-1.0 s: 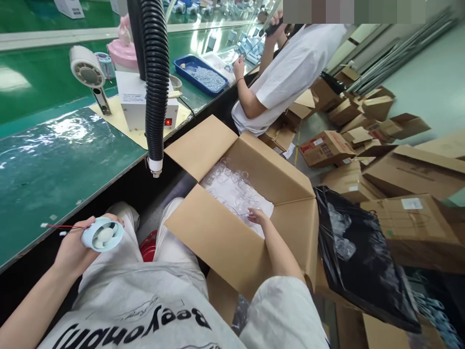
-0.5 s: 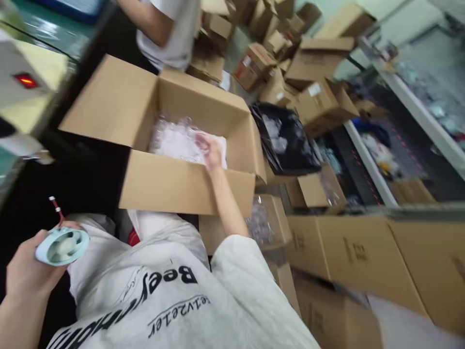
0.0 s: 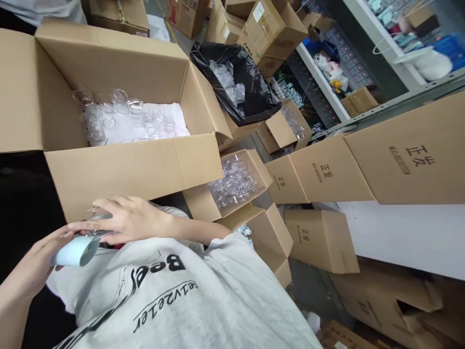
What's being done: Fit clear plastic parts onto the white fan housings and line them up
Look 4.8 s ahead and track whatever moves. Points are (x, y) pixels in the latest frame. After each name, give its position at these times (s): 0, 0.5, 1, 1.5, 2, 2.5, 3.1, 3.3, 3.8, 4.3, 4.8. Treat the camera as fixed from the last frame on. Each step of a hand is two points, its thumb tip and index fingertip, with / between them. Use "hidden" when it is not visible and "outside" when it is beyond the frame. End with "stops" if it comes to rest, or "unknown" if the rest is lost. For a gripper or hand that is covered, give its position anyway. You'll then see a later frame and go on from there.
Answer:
white fan housing with wires: (76, 252) (52, 262) outside outside outside outside outside outside outside outside outside
clear plastic part: (98, 218) (86, 237) outside outside outside outside outside outside outside outside outside
left hand: (82, 233)/(86, 230) (83, 260)/(63, 240) outside outside outside outside outside outside outside outside outside
right hand: (98, 241)/(87, 234) (70, 251)/(84, 251) (6, 344)/outside outside outside outside outside outside outside outside outside

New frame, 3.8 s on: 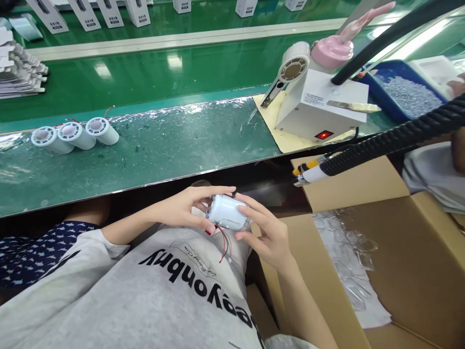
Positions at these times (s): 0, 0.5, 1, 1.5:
white fan housing with wires: (228, 211) (227, 217) (231, 211) (237, 218)
clear plastic part: (236, 215) (234, 221) (241, 215) (246, 221)
left hand: (220, 235)/(239, 191) (217, 230)/(233, 193) (227, 231)/(238, 197) (223, 241)/(247, 198)
right hand: (233, 232)/(237, 205) (233, 224)/(227, 207) (257, 219)/(243, 200) (254, 215)/(236, 213)

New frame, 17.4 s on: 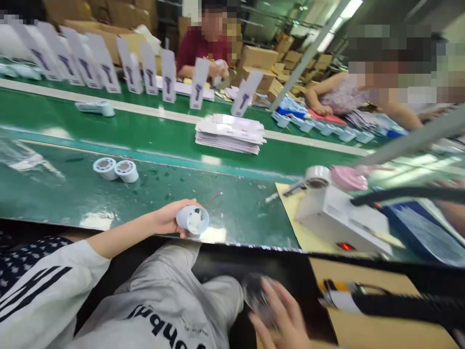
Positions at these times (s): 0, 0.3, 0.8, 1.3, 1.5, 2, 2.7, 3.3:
white fan housing with wires: (193, 220) (202, 269) (217, 266) (221, 266) (220, 267) (221, 269) stops
clear plastic part: (257, 294) (234, 258) (235, 276) (234, 284) (234, 283) (237, 279) (236, 282) (237, 283)
left hand: (199, 200)/(200, 216) (220, 262)/(216, 267) (218, 288)/(230, 263) (217, 288)/(235, 252) (213, 293)/(239, 254) (212, 293)/(239, 257) (210, 292)/(237, 257) (211, 293)/(237, 262)
right hand: (239, 288)/(240, 263) (230, 264)/(222, 252) (236, 269)/(233, 284) (222, 289)/(229, 268) (222, 292)/(232, 267) (228, 290)/(235, 263) (240, 269)/(231, 265) (242, 257)/(215, 273)

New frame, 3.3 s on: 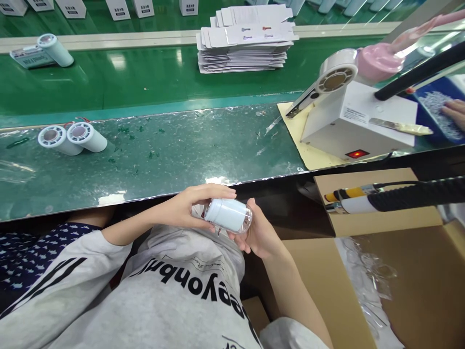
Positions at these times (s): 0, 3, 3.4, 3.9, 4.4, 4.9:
white fan housing with wires: (227, 214) (163, 71) stops
white fan housing with wires: (87, 137) (180, 180) (208, 210) (214, 207) (219, 209) (220, 216)
clear plastic part: hidden (261, 220) (231, 200) (233, 213) (236, 223) (237, 225)
left hand: (218, 235)/(239, 200) (184, 157)/(194, 178) (216, 204)/(220, 206) (221, 227)/(230, 200) (218, 225)/(232, 195) (217, 237)/(239, 202)
right hand: (245, 194)/(220, 217) (246, 220)/(239, 201) (227, 207)/(220, 201) (236, 207)/(232, 221) (226, 225)/(225, 209) (228, 232)/(232, 208)

